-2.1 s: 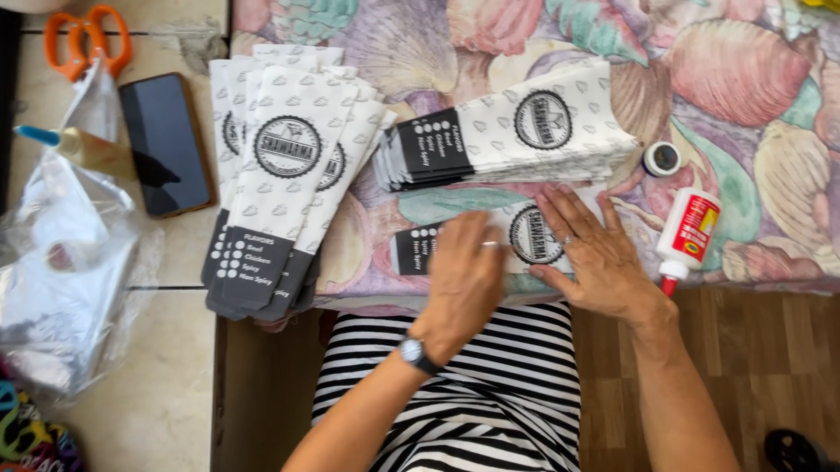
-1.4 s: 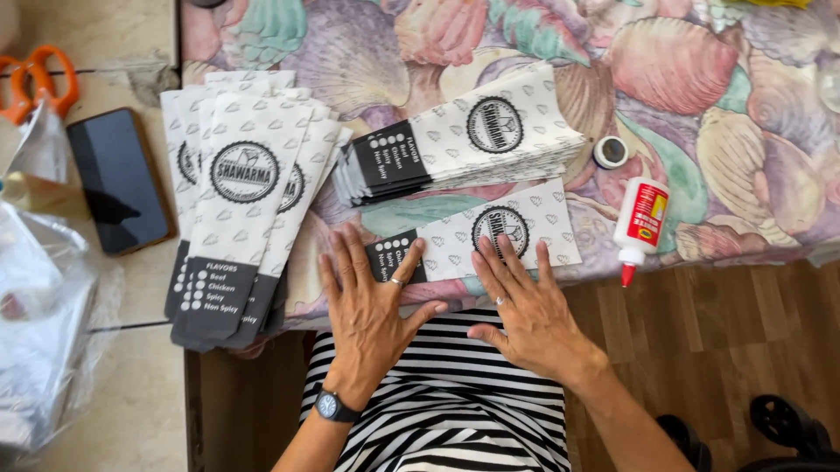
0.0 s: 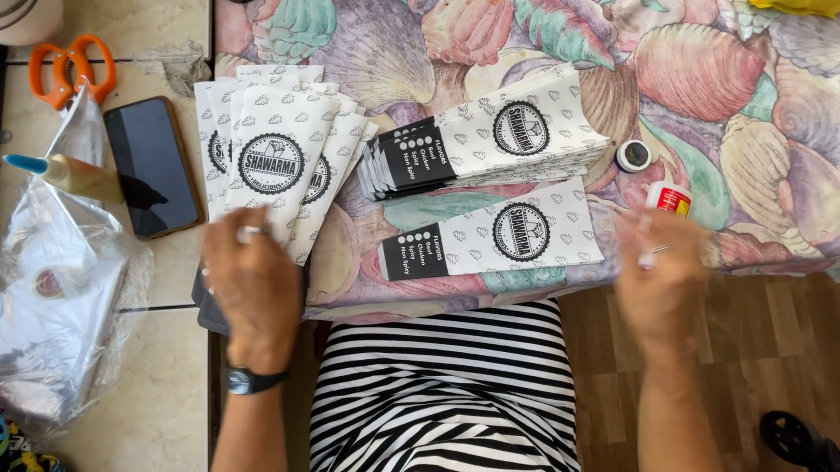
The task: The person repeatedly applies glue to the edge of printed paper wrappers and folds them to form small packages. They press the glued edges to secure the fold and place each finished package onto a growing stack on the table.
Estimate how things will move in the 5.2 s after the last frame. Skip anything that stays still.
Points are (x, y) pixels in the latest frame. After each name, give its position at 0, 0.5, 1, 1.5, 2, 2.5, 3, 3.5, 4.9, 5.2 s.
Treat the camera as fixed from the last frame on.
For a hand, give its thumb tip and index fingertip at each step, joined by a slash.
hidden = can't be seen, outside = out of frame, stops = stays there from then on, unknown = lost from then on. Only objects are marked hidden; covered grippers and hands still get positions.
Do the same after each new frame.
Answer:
white glue bottle with red nozzle: (667, 210) (713, 258) (603, 271) (677, 275) (497, 280) (672, 244) stops
printed shawarma paper wrapper: (492, 237) (496, 239) (502, 246) (504, 247) (510, 234) (499, 246) (496, 248) stops
left hand: (255, 228)/(265, 208) (458, 270)/(457, 260) (452, 250)/(444, 254) (449, 243)/(431, 257) (449, 232)/(441, 238) (455, 279)/(452, 284) (461, 286)/(462, 288) (454, 283)/(461, 285) (447, 280)/(401, 235) (443, 285)/(394, 237)
right hand: (624, 227)/(622, 219) (707, 263)/(732, 254) (592, 286)/(630, 263) (672, 274)/(711, 254) (495, 286)/(510, 281) (682, 242)/(719, 233) (567, 274)/(561, 275) (566, 271)/(560, 274) (499, 298)/(524, 208) (532, 334)/(571, 252)

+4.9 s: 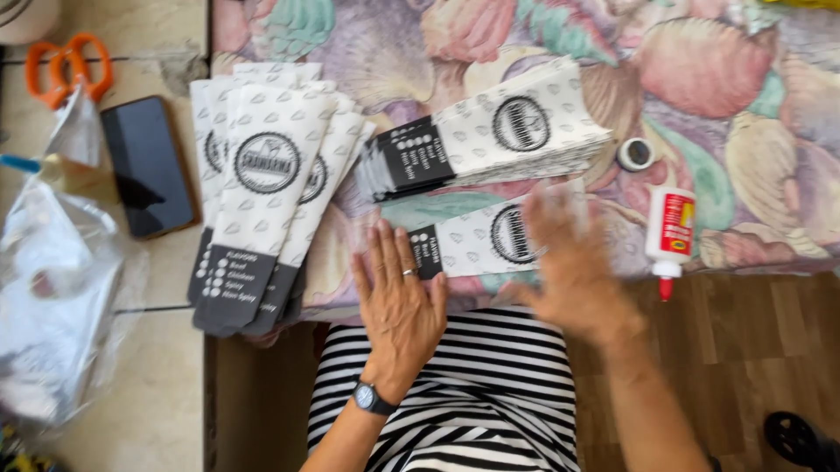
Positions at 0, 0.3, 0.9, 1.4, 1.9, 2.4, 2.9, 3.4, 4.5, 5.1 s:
white glue bottle with red nozzle: (671, 232) (671, 232) (671, 232) (671, 232) (717, 240) (591, 256) (687, 254) (545, 259) (669, 220) (669, 220)
printed shawarma paper wrapper: (486, 237) (488, 240) (506, 278) (274, 200) (264, 202) stops
printed shawarma paper wrapper: (491, 134) (491, 134) (491, 134) (494, 231) (496, 229) (502, 226) (501, 226) (506, 219) (490, 232) (491, 229)
left hand: (445, 272)/(399, 227) (441, 277)/(392, 229) (450, 298)/(463, 273) (263, 206)/(245, 188) (461, 267)/(458, 249) (445, 238)/(440, 238) (442, 232)/(434, 240) (446, 230)/(440, 231) (453, 271)/(450, 264) (440, 270)/(449, 265)
right hand: (497, 290)/(523, 199) (530, 326)/(570, 243) (548, 174)/(528, 138) (541, 265)/(537, 249) (696, 244)/(725, 228) (564, 268)/(598, 249) (671, 250)/(698, 249) (523, 272)/(555, 259) (604, 244)/(603, 242) (563, 252)/(557, 255)

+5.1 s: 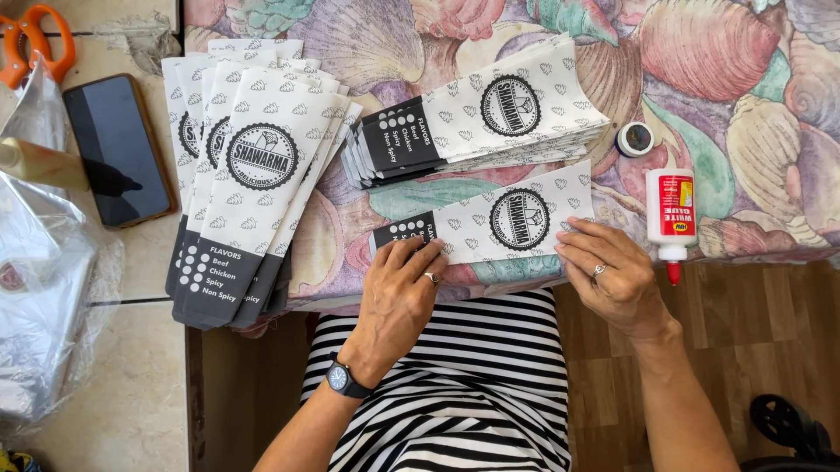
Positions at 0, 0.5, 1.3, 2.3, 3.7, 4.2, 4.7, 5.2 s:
white glue bottle with red nozzle: (671, 215) (671, 215) (671, 215) (671, 215) (659, 228) (615, 240) (659, 235) (556, 249)
printed shawarma paper wrapper: (487, 226) (486, 229) (480, 229) (486, 235) (243, 193) stops
printed shawarma paper wrapper: (479, 117) (479, 117) (479, 117) (479, 117) (472, 225) (479, 221) (474, 220) (481, 218)
left hand: (435, 267)/(443, 262) (437, 271)/(450, 269) (425, 260)/(396, 213) (443, 275)/(400, 215) (446, 268)/(441, 242) (420, 231)/(413, 239) (414, 232)/(410, 236) (416, 225)/(412, 227)
right hand: (560, 248)/(553, 252) (531, 258)/(536, 205) (514, 265)/(528, 176) (533, 234)/(569, 172) (664, 227)/(680, 211) (601, 244)/(630, 233) (650, 235)/(704, 226) (540, 260)/(584, 239)

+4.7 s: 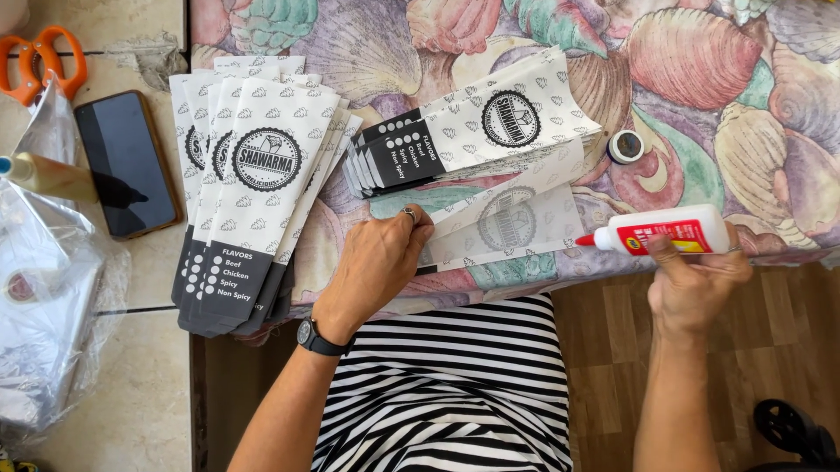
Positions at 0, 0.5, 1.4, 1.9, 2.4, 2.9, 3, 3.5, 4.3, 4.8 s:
white glue bottle with red nozzle: (661, 233) (561, 247) (672, 223) (662, 224) stops
printed shawarma paper wrapper: (482, 220) (488, 219) (479, 229) (471, 232) (471, 232) (469, 230) (469, 231) (472, 229) (464, 232) (459, 237)
left hand: (424, 231)/(420, 236) (426, 225)/(422, 227) (422, 261)/(438, 250) (407, 265)/(416, 262) (402, 265)/(415, 263) (408, 268)/(422, 266) (410, 270)/(420, 266) (462, 239)/(455, 221) (412, 268)/(362, 220) (406, 264)/(337, 220)
right hand: (653, 234)/(705, 224) (546, 258)/(589, 237) (673, 212)/(709, 204) (537, 261)/(532, 262) (540, 262)/(535, 266) (507, 240)/(503, 228) (500, 252)/(501, 206) (505, 264)/(504, 191) (519, 264)/(568, 180) (527, 323)/(576, 245)

